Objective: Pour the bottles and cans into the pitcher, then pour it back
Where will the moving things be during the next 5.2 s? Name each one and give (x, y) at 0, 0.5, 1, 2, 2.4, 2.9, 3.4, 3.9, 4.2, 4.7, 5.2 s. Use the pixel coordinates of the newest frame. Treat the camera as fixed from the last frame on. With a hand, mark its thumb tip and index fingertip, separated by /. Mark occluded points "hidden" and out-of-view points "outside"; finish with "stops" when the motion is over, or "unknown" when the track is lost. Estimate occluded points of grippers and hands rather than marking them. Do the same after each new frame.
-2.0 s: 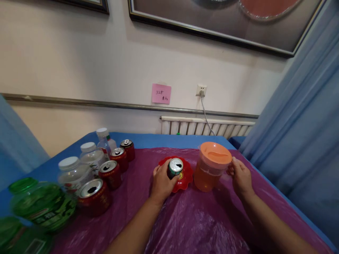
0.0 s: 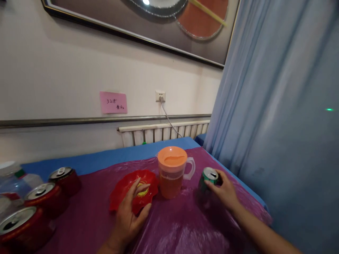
green soda can: (209, 180) (200, 150) (197, 151) (198, 156) stops
red can with gold lettering: (22, 231) (22, 231) (22, 231) (22, 231) (22, 231) (22, 231) (22, 231) (22, 231) (22, 231) outside outside
left hand: (147, 202)/(138, 180) (140, 200)/(134, 182) (141, 201)/(137, 183) (115, 189)/(114, 177) (107, 174)/(107, 168) (102, 183)/(104, 177) (80, 187)/(80, 179) outside outside unknown
right hand: (206, 180)/(211, 172) (199, 144)/(201, 143) (198, 145)/(200, 143) outside outside outside outside unknown

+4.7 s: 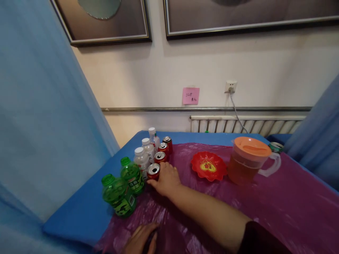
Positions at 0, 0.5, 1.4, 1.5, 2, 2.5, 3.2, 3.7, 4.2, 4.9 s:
clear pitcher with orange lid: (247, 160) (247, 160) (247, 160) (247, 160) (247, 160) (246, 156) (253, 154) (246, 164) (243, 166) (246, 168)
red can with gold lettering: (154, 174) (187, 172) (221, 153) (217, 153) (207, 141) (208, 150) (210, 155) (211, 157) (211, 158) (213, 160)
right hand: (148, 182)/(159, 168) (182, 180)/(185, 163) (279, 161)/(282, 152) (282, 159)/(288, 151) (272, 152)/(269, 154) (270, 148)/(270, 159) (275, 139)/(279, 150) (259, 143)/(269, 153) (252, 144)/(262, 154) (251, 146)/(263, 155)

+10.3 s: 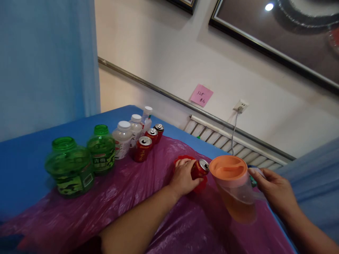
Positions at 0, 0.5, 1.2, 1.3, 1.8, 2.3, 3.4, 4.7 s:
clear pitcher with orange lid: (234, 189) (233, 188) (233, 188) (233, 188) (232, 188) (229, 182) (238, 185) (238, 185)
red can with gold lettering: (200, 170) (199, 170) (200, 170) (200, 170) (200, 170) (197, 166) (195, 162) (267, 226)
left hand: (202, 181)/(199, 164) (202, 181)/(199, 164) (202, 181)/(199, 163) (202, 181)/(199, 163) (202, 181)/(199, 163) (198, 176)/(195, 160) (202, 168)/(194, 155) (204, 171)/(202, 157)
right hand: (249, 170)/(252, 179) (248, 170)/(253, 181) (247, 170)/(250, 179) (247, 170)/(250, 178) (246, 170)/(251, 180) (254, 172)/(253, 182) (279, 198)/(272, 196) (264, 227)/(276, 215)

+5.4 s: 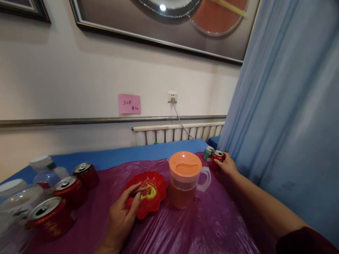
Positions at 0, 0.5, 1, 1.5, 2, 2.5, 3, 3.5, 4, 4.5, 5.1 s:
red can with gold lettering: (218, 178) (220, 165) stops
red can with gold lettering: (52, 219) (52, 219) (52, 219) (52, 219) (52, 219) (56, 222) (58, 221) (140, 223) (151, 215) (134, 178) (98, 208)
left hand: (139, 194)/(139, 185) (141, 195)/(142, 187) (138, 198)/(140, 190) (114, 186)/(116, 180) (70, 214)/(64, 202) (65, 223)/(55, 208) (66, 222)/(54, 207) (148, 224)/(131, 194) (149, 241)/(155, 195) (139, 186)/(130, 170) (105, 215)/(97, 196)

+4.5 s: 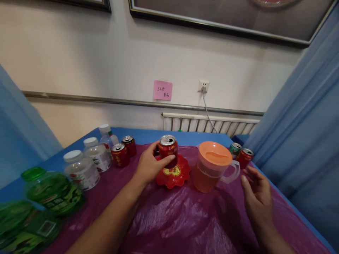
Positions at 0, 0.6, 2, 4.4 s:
red can with gold lettering: (168, 151) (146, 165) (167, 164) (171, 170)
left hand: (174, 158)/(165, 144) (154, 170)/(144, 156) (170, 170)/(165, 158) (177, 180)/(171, 165)
right hand: (241, 178)/(249, 169) (236, 171)/(236, 165) unknown

